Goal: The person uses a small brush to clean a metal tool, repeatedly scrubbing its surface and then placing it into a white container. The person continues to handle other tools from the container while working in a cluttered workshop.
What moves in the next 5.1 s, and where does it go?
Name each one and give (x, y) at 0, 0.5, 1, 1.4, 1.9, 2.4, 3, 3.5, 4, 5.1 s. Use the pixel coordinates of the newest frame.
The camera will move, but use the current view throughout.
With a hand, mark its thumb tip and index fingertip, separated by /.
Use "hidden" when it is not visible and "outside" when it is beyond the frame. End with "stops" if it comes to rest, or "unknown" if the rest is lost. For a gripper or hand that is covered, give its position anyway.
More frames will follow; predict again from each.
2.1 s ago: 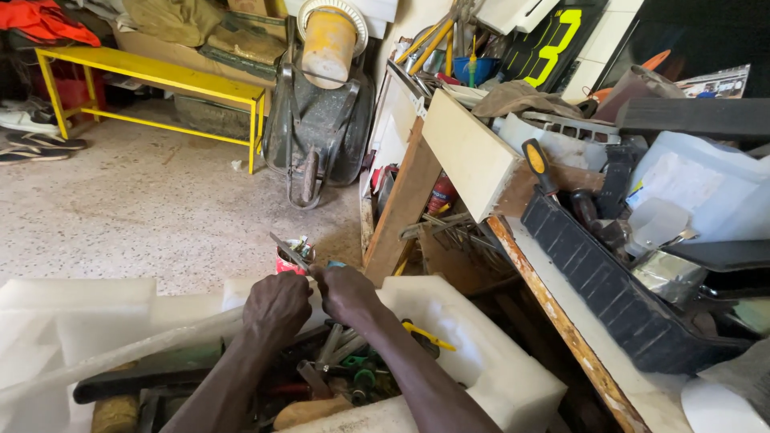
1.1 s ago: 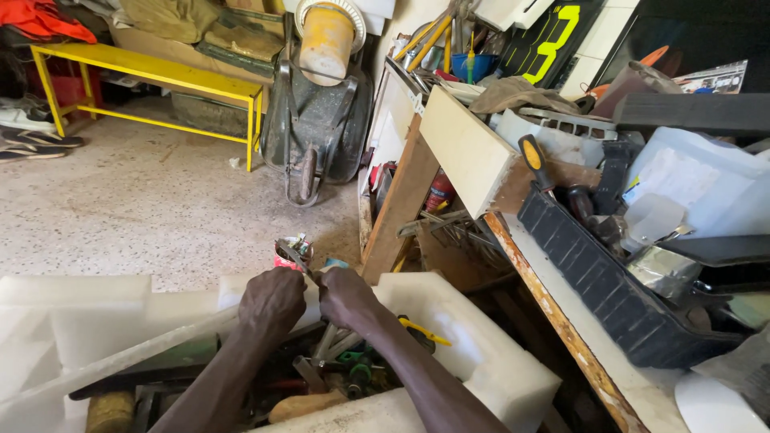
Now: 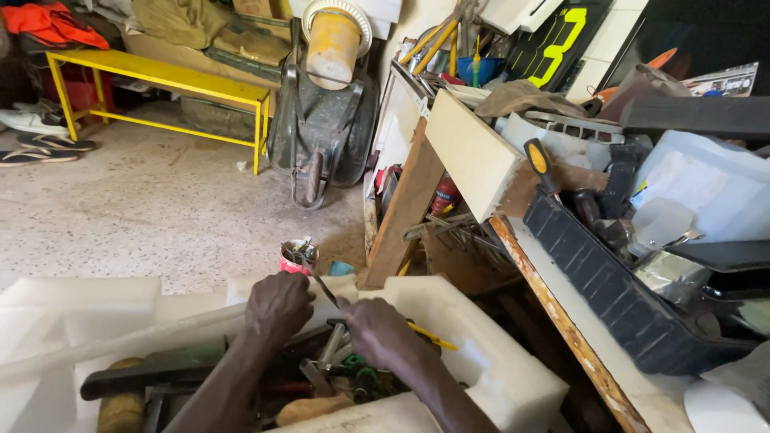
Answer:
metal hacksaw blade: (330, 295) (330, 299) (384, 318) (328, 281) (311, 272) (339, 308) (339, 308) (348, 311) (330, 262) (304, 267)
left hand: (312, 298)/(300, 299) (300, 296)/(292, 298) (297, 290)/(292, 288) (309, 301)/(302, 293) (309, 299)/(300, 298) (307, 296)/(295, 296) (304, 295)/(298, 298) (311, 290)/(296, 299) (305, 302)/(297, 298) (304, 295)/(296, 298)
right hand: (372, 329)/(338, 296) (350, 316)/(332, 292) (403, 342)/(414, 367) (341, 299)/(329, 286) (322, 306)/(326, 295) (369, 342)/(349, 311) (358, 336)/(350, 311) (376, 342)/(360, 331) (353, 294)/(339, 274) (318, 293)/(316, 289)

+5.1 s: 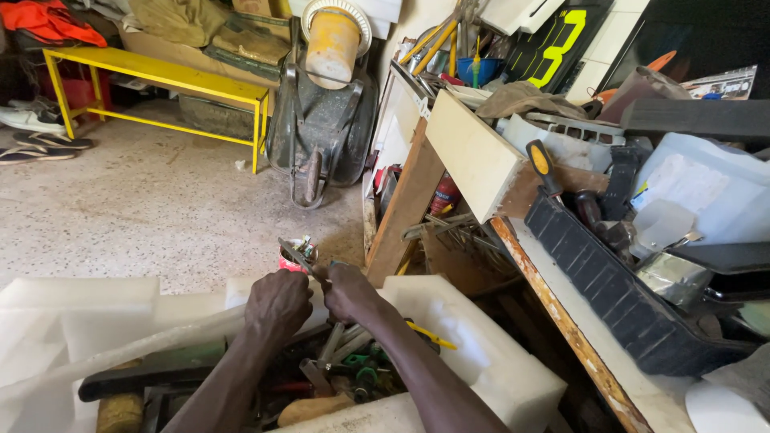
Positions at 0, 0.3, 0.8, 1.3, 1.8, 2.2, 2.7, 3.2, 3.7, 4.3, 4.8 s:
long translucent plastic tube: (162, 340) (170, 339) (171, 331) (169, 324) (175, 320) (174, 331) (171, 308) (176, 306) (165, 248) (163, 287) (159, 315)
metal hacksaw blade: (308, 267) (322, 281) (336, 303) (387, 289) (381, 306) (383, 355) (409, 294) (357, 334) stops
left hand: (308, 295)/(299, 298) (313, 298)/(303, 297) (308, 289)/(294, 290) (302, 286)/(295, 289) (328, 279)/(306, 276) (313, 300)/(282, 321) (325, 271)/(300, 278) (335, 277)/(307, 285) (323, 282)/(312, 269) (325, 280)/(306, 267) (301, 273)/(288, 277)
right hand: (322, 293)/(320, 289) (334, 310)/(334, 306) (368, 331)/(346, 308) (408, 317)/(389, 279) (402, 334)/(394, 326) (396, 416)/(390, 363) (420, 322)/(414, 323) (387, 292)/(387, 260) (342, 287)/(345, 277) (345, 272)/(349, 289) (336, 298)/(351, 274)

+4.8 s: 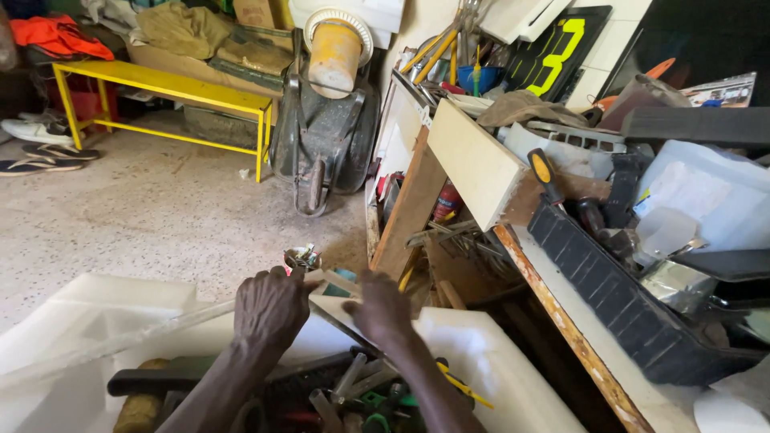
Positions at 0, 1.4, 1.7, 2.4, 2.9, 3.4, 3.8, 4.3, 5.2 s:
long translucent plastic tube: (168, 326) (157, 341) (156, 356) (161, 377) (160, 365) (169, 364) (162, 347) (186, 372) (213, 350)
metal hacksaw blade: (359, 339) (317, 303) (325, 291) (322, 310) (321, 313) (328, 312) (338, 315) (342, 313) (390, 326)
left hand: (308, 282)/(294, 287) (273, 302)/(270, 312) (296, 290)/(293, 301) (302, 318)/(300, 314) (299, 313)/(298, 312) (307, 321)/(304, 318) (304, 312)/(312, 303) (310, 319)/(319, 301) (359, 324)/(350, 326)
right hand: (342, 307)/(357, 283) (333, 330)/(328, 319) (340, 316)/(338, 296) (338, 329)/(324, 311) (355, 337)/(332, 318) (354, 344)/(334, 317) (355, 341)/(351, 309) (357, 340)/(347, 319) (410, 353)/(391, 343)

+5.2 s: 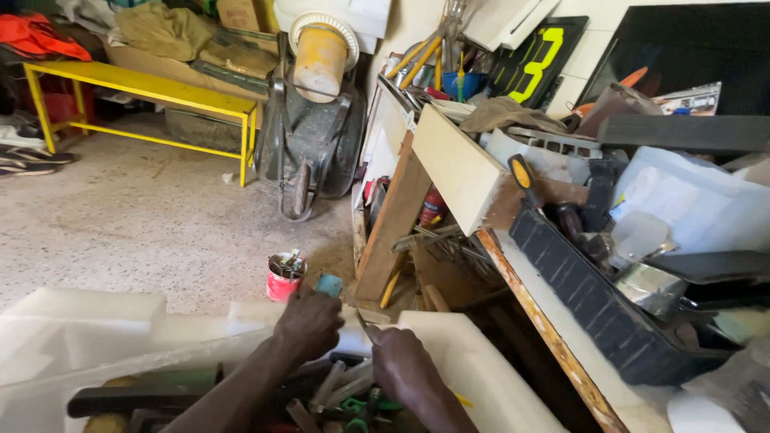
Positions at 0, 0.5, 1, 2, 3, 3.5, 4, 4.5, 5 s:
long translucent plastic tube: (186, 356) (184, 346) (174, 324) (163, 345) (168, 338) (175, 341) (174, 338) stops
metal hacksaw blade: (366, 327) (364, 324) (368, 342) (355, 316) (377, 328) (347, 309) (365, 365) (355, 313) (350, 345)
left hand: (339, 327)/(330, 330) (337, 324)/(333, 323) (340, 322)/(342, 315) (333, 322)/(319, 326) (331, 322)/(324, 320) (335, 323)/(323, 321) (337, 323)/(327, 322) stops
right hand: (389, 355)/(370, 346) (374, 330)/(377, 353) (385, 360)/(369, 339) (367, 333)/(362, 307) (404, 366)/(400, 328) (363, 332)/(352, 318) (399, 403)/(391, 369) (375, 337)/(371, 299) (359, 344)/(368, 365)

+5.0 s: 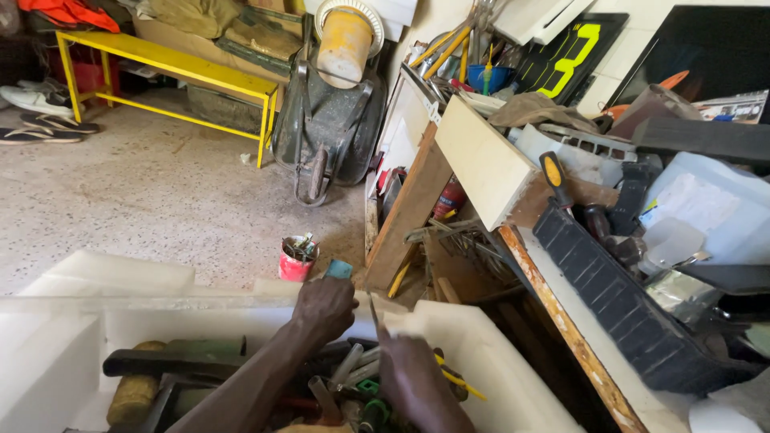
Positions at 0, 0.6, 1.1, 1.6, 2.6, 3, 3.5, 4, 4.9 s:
long translucent plastic tube: (199, 303) (184, 280) (187, 271) (183, 279) (188, 298) (206, 287) (146, 309) (135, 303) (144, 327)
metal hacksaw blade: (378, 325) (394, 327) (359, 409) stops
left hand: (353, 306)/(343, 308) (315, 253)/(310, 255) (332, 257)/(329, 247) (333, 252)/(334, 239) (321, 280)/(322, 287) (332, 273)/(330, 261) (332, 280)/(329, 276) (317, 258)/(313, 259) (334, 278)/(332, 278)
right hand: (378, 326)/(384, 348) (435, 380)/(425, 351) (383, 286)/(391, 246) (338, 258)/(330, 270) (348, 283)/(354, 275) (346, 274)/(360, 271) (346, 278)/(363, 273) (337, 254)/(346, 248) (354, 272)/(345, 291)

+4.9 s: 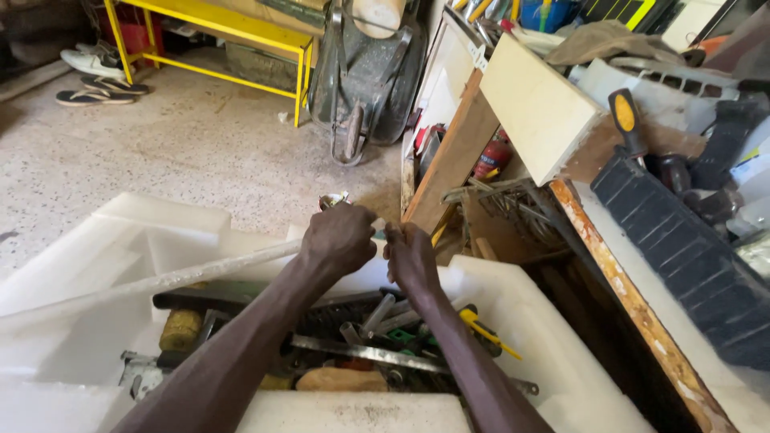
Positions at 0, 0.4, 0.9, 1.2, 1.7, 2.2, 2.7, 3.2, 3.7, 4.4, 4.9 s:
long translucent plastic tube: (192, 273) (201, 269) (220, 239) (254, 281) (265, 289) (256, 282) (215, 305) (215, 314) (215, 316) (256, 289) (217, 300)
metal hacksaw blade: (397, 358) (397, 358) hidden hidden hidden (474, 368) (410, 332) (360, 253) (383, 255) (377, 247) (343, 211)
left hand: (371, 235)/(370, 235) (381, 228)/(373, 230) (357, 200)/(348, 197) (355, 247)/(360, 248) (347, 268)/(355, 249) (327, 251)/(322, 247) (323, 239)/(315, 242) (330, 252)/(330, 253) (355, 253)/(357, 249) (355, 261)/(350, 256) (331, 251)/(319, 247)
right hand: (392, 228)/(383, 248) (401, 218)/(395, 228) (378, 182)/(376, 190) (393, 224)/(385, 235) (382, 290)/(390, 285) (374, 335)/(366, 321) (402, 330)/(425, 339) (375, 259)/(364, 256) (391, 270)/(397, 269) (388, 285)/(403, 268) (365, 230)/(366, 234)

